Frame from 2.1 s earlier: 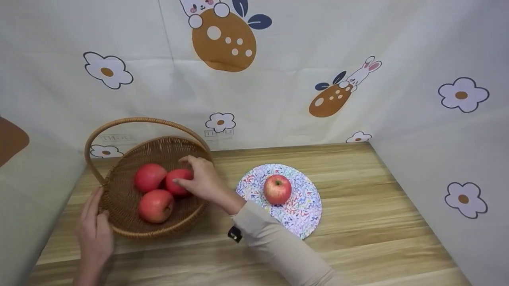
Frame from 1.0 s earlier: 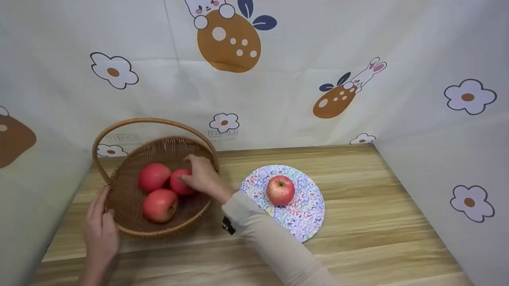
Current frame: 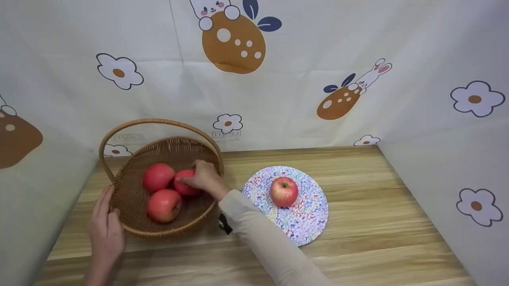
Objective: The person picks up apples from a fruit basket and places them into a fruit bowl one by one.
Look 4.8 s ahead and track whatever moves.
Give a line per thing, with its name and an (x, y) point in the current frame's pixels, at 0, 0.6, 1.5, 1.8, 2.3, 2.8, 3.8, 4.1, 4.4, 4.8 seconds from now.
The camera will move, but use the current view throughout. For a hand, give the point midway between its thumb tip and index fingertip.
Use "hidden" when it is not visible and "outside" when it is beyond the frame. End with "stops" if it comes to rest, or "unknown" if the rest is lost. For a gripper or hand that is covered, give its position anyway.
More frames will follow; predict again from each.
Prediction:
red apple: (188, 183) (188, 183) (190, 178) (189, 174) (187, 170) (184, 165) (180, 165) stops
right hand: (182, 175) (181, 176) (183, 175) (184, 173) (183, 169) (179, 165) (173, 165) stops

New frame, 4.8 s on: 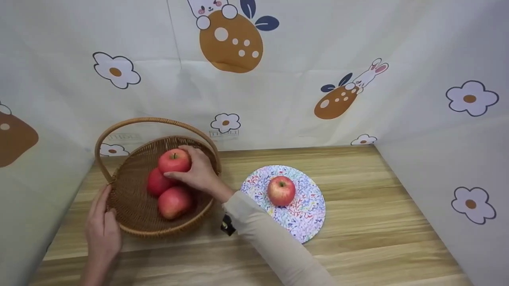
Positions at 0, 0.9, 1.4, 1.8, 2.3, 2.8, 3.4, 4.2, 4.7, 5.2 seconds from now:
red apple: (174, 163) (177, 167) (178, 170) (178, 172) (181, 176) (185, 179) (189, 183) (202, 186) (209, 186) (216, 187)
right hand: (169, 162) (171, 167) (172, 169) (172, 172) (174, 176) (177, 179) (183, 184) (194, 188) (203, 188) (209, 188)

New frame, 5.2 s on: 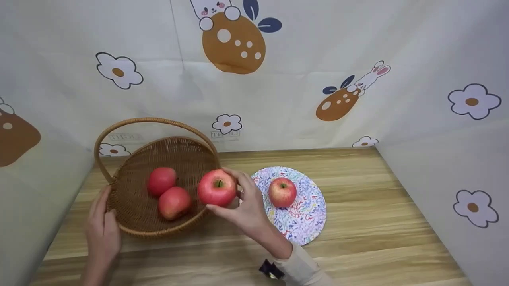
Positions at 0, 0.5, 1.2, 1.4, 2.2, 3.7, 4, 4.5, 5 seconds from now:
red apple: (217, 188) (221, 187) (230, 182) (233, 180) (249, 170) (280, 160) (284, 160) (290, 161) (292, 163)
right hand: (210, 189) (215, 188) (224, 182) (227, 180) (244, 170) (276, 160) (280, 160) (286, 161) (288, 163)

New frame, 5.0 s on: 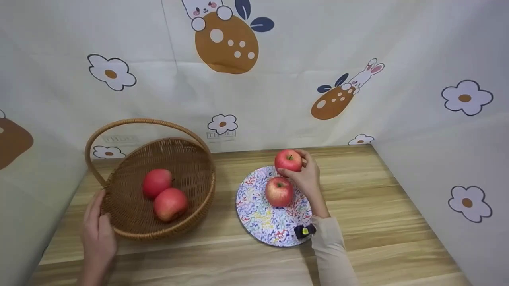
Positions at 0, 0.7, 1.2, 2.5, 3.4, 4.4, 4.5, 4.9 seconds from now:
right hand: (284, 162) (285, 166) (287, 169) (289, 167) (289, 161) (279, 158) (277, 159) (268, 160)

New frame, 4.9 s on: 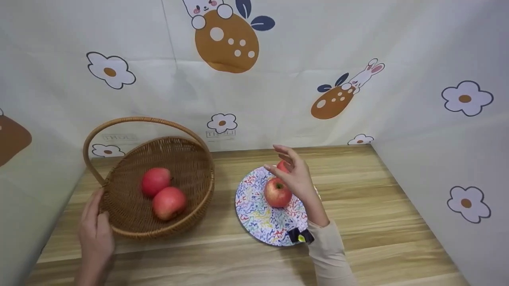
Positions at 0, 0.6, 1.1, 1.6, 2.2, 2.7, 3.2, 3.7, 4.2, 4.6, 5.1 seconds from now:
right hand: (268, 159) (256, 164) (242, 171) (229, 177) (208, 180) (194, 180) (182, 183) (174, 188) (171, 191) (171, 193) (170, 199)

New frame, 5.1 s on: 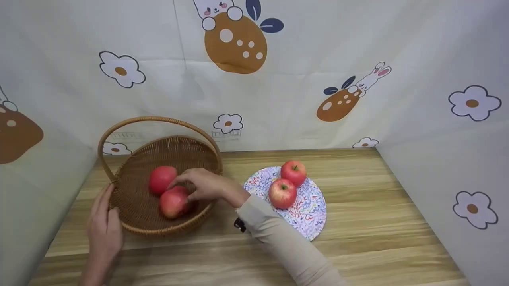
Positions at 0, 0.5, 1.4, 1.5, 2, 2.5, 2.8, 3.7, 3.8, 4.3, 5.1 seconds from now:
red and yellow apple: (176, 202) (176, 202) (176, 202) (178, 202) (176, 204) (171, 203) (170, 201) (170, 195) (170, 195) (170, 191) (172, 187)
right hand: (175, 197) (173, 203) (171, 207) (171, 207) (169, 205) (163, 203) (163, 200) (163, 193) (163, 193) (163, 189) (165, 185)

